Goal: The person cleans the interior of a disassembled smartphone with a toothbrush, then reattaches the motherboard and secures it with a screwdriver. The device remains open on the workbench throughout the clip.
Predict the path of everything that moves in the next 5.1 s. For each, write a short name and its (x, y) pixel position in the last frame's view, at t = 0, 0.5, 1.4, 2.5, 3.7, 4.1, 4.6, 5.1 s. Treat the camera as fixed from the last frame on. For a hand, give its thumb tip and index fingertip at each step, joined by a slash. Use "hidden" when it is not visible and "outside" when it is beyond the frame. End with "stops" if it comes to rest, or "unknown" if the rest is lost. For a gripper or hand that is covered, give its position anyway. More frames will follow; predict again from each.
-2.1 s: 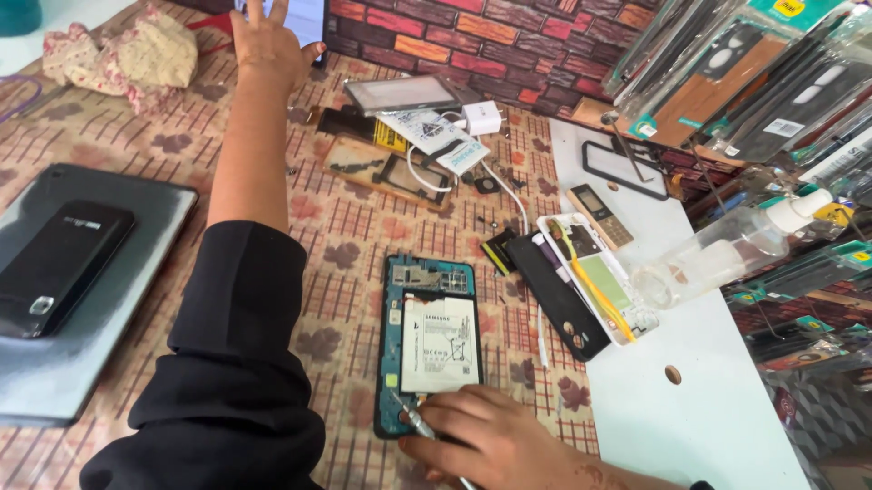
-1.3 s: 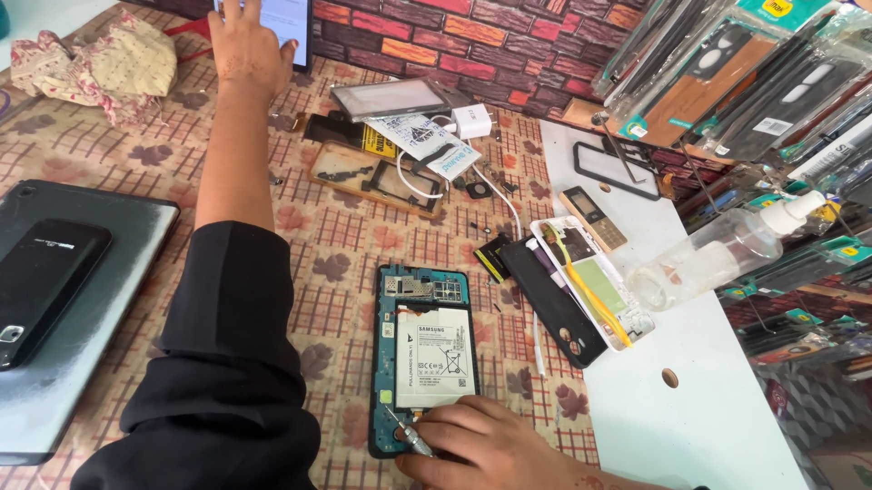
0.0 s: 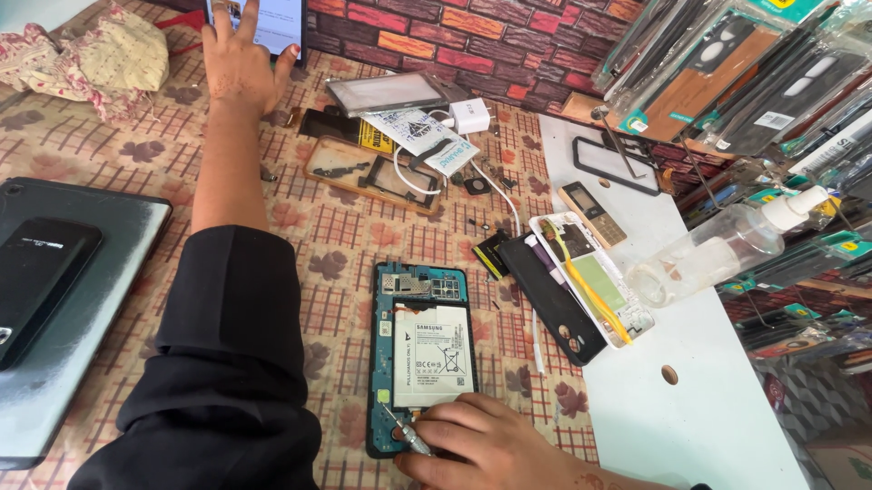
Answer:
silver precision screwdriver: (417, 442) (419, 441) (515, 389) (483, 436) (474, 446) (467, 452) (462, 427) (471, 440)
left hand: (294, 46)/(251, 60) (284, 42)/(249, 56) (402, 106)/(385, 103) (414, 431)/(444, 306) (414, 420)/(444, 308) stops
right hand: (435, 481)/(411, 463) (436, 482)/(414, 461) (487, 387)/(460, 370) (455, 432)/(444, 418) (452, 445)/(435, 435) (448, 451)/(432, 439) (442, 444)/(433, 431) (450, 446)/(437, 434)

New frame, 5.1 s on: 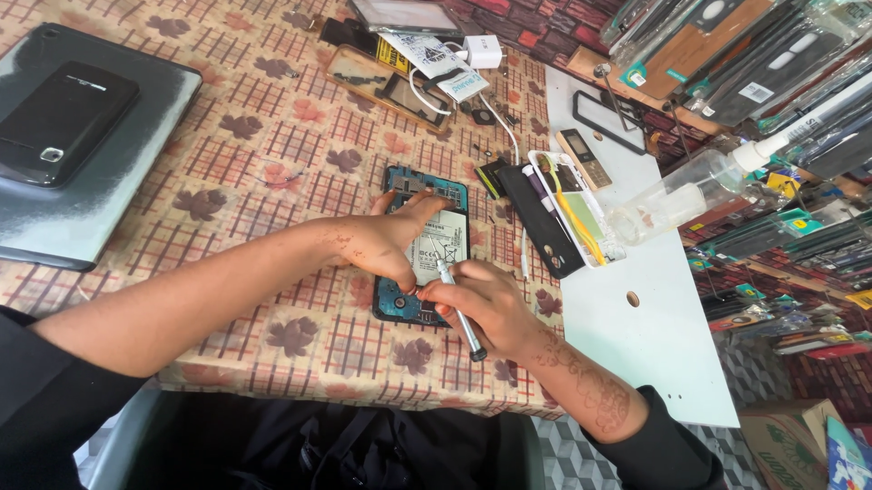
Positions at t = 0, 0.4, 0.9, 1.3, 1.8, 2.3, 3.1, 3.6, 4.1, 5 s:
silver precision screwdriver: (456, 302) (452, 293) (448, 295) (451, 298) (454, 303) (454, 305) (559, 245) (538, 230) (540, 218) (525, 223)
left hand: (405, 295)/(439, 201) (406, 296)/(439, 200) (407, 299)/(441, 198) (411, 303)/(440, 198) (400, 298)/(436, 192) (404, 295)/(448, 202) (400, 300)/(445, 218) (403, 297)/(449, 212) (294, 168)/(315, 158) (311, 194)/(314, 189)
right hand: (436, 308)/(428, 292) (431, 302)/(426, 289) (430, 306)/(426, 291) (433, 308)/(430, 292) (432, 309)/(428, 293) (430, 311)/(431, 299) (552, 238)/(509, 237) (557, 214)/(505, 228) (527, 211)/(511, 197) (510, 218)/(489, 216)

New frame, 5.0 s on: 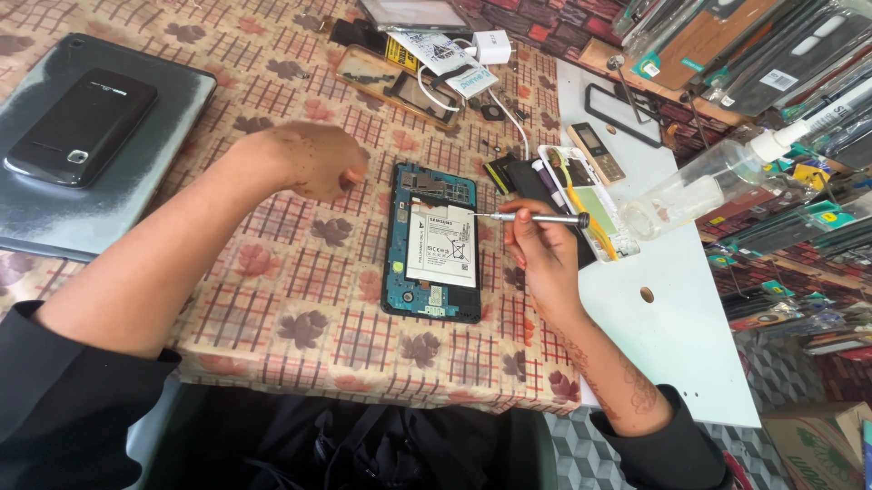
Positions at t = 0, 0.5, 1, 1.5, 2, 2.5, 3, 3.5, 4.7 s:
silver precision screwdriver: (537, 218) (475, 245) (440, 210) (422, 211) (422, 210) (424, 208) (468, 250) (468, 256) (465, 259)
left hand: (325, 191)/(328, 187) (354, 235)/(356, 228) (357, 239)/(358, 228) (353, 239)/(356, 224) (354, 239)/(356, 225) (356, 234)/(357, 224) (403, 306)/(458, 197) (406, 317)/(461, 213) (406, 316)/(462, 213)
right hand: (521, 213)/(500, 211) (464, 252)/(448, 236) (427, 216)/(411, 210) (410, 214)/(400, 216) (407, 213)/(398, 216) (420, 207)/(408, 212) (457, 256)/(453, 261) (457, 268)/(450, 267) (453, 271)/(449, 270)

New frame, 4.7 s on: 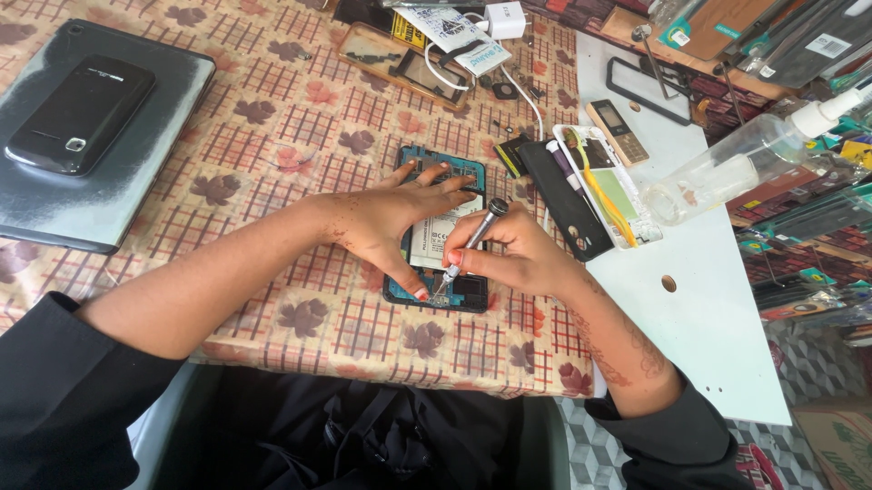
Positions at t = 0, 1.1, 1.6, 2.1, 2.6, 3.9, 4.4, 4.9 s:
silver precision screwdriver: (469, 246) (451, 269) (456, 274) (451, 269) (449, 281) (466, 237) (579, 73) outside
left hand: (408, 305)/(468, 198) (411, 303)/(454, 195) (411, 303)/(454, 195) (412, 303)/(455, 195) (409, 302)/(453, 193) (445, 215)/(469, 186) (631, 390)/(693, 370) (658, 467)/(691, 448)
right hand: (456, 259)/(451, 258) (453, 284)/(466, 233) (455, 289)/(480, 245) (445, 295)/(469, 245) (449, 294)/(464, 266) (453, 255)/(497, 188) (568, 64)/(614, 52) outside

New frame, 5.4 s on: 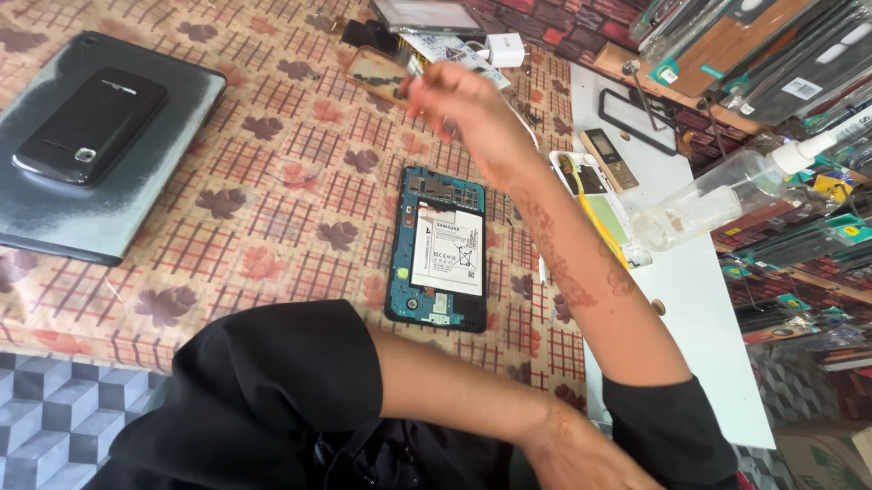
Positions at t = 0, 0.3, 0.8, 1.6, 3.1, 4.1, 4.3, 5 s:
silver precision screwdriver: (413, 68) (382, 291) (385, 312) (446, 277) (502, 203) (456, 241) (456, 243) (449, 258)
right hand: (416, 103)/(410, 95) (373, 344)/(349, 284) (295, 364)/(235, 357) (433, 274)/(441, 268) (498, 208)/(497, 197) (461, 246)/(445, 240) (460, 249)/(446, 241) (439, 263)/(436, 250)

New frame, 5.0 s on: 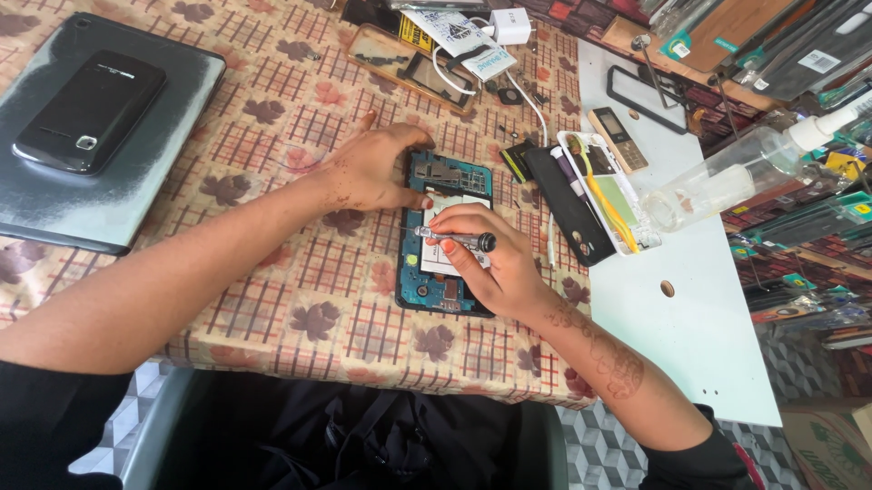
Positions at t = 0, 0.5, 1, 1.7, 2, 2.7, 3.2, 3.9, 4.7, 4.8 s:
silver precision screwdriver: (454, 238) (493, 190) (506, 165) (494, 147) (487, 157) (478, 162) (474, 162) (469, 145) (462, 115) (464, 119)
left hand: (424, 210)/(425, 144) (422, 201)/(425, 148) (421, 219)/(426, 160) (412, 226)/(417, 182) (410, 227)/(417, 175) (413, 228)/(416, 178) (411, 229)/(414, 179) stops
right hand: (443, 244)/(440, 230) (506, 193)/(485, 186) (520, 164)/(501, 158) (502, 144)/(487, 142) (489, 155)/(480, 150) (476, 164)/(470, 155) (472, 163)/(466, 157) (461, 144)/(464, 139) (451, 132)/(487, 71) (453, 137)/(488, 78)

